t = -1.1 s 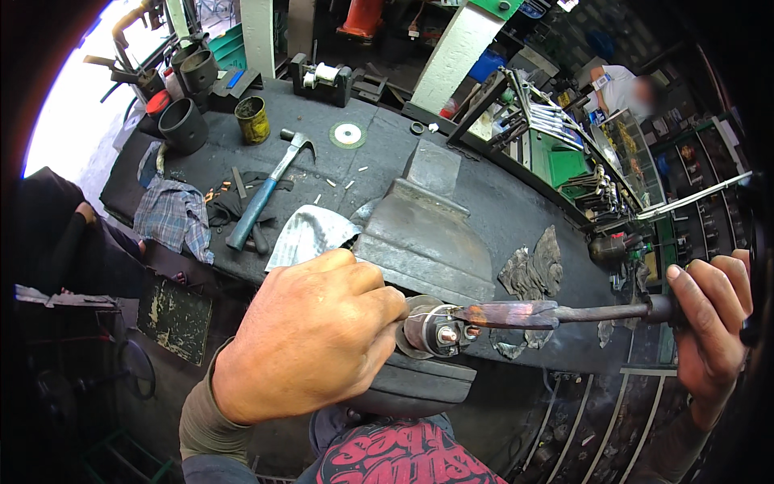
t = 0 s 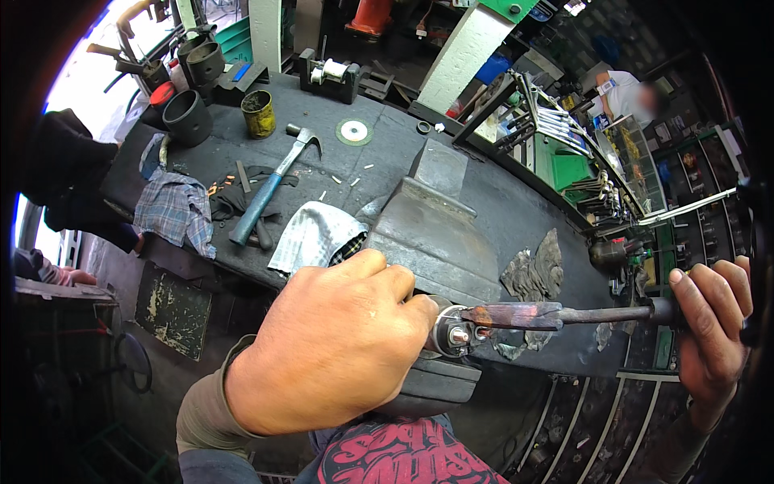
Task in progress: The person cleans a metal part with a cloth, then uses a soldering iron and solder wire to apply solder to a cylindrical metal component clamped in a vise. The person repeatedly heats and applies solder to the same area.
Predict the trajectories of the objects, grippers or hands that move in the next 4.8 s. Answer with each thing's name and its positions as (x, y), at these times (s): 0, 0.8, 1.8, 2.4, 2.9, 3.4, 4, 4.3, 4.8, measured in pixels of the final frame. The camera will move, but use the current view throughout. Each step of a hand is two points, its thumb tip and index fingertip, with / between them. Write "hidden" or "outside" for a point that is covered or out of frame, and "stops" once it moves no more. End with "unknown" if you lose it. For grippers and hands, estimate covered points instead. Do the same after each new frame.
large copper-tipped soldering iron: (588, 316) (590, 316) (588, 319) (590, 318) (621, 274) (579, 311) (610, 310) (613, 310) (627, 285)
red spool of solder wire: hidden hidden (397, 333) (360, 330) (388, 404) (476, 436) (464, 431) (449, 421) (318, 425)
left hand: (399, 332)/(412, 317) (406, 337)/(411, 323) (407, 325)/(411, 307) (379, 305)/(379, 304) (409, 391)/(406, 385) (502, 422)/(495, 422) (470, 442)/(478, 399) (473, 435)/(472, 392) (354, 447)/(363, 406)
right hand: (683, 313)/(683, 270) (685, 315)/(685, 272) (690, 325)/(688, 277) (696, 331)/(691, 278) (598, 355)/(609, 343) (516, 408)/(511, 397) (532, 394)/(527, 395) (536, 386)/(532, 390) (611, 364)/(613, 340)

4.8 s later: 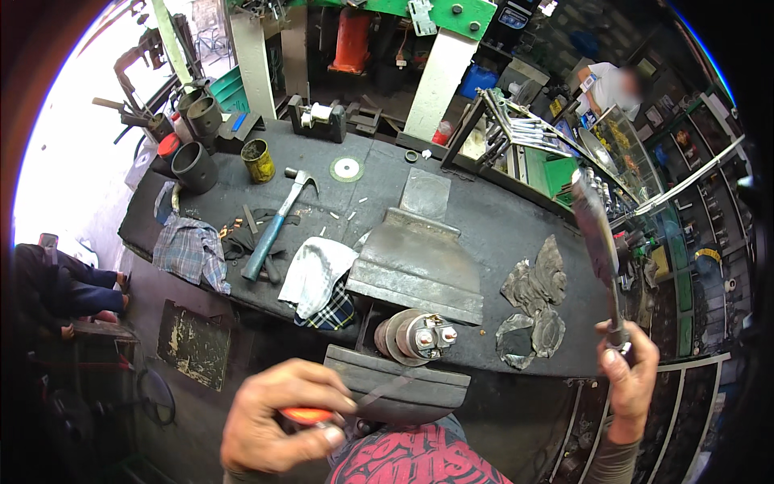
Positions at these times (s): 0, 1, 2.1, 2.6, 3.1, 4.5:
large copper-tipped soldering iron: (608, 276) (567, 316) (555, 310) (553, 311) (561, 312) (551, 313)
red spool of solder wire: (310, 419) (331, 348) (340, 333) (339, 332) hidden (347, 331)
left hand: (341, 439)/(348, 403) (336, 373)/(361, 341) (340, 361)/(366, 331) (341, 361)/(365, 328) unknown
right hand: (599, 357)/(603, 333) (657, 308)/(648, 262) (655, 306)/(637, 250) (661, 304)/(642, 248) (667, 303)/(650, 248) (664, 313)/(644, 250)

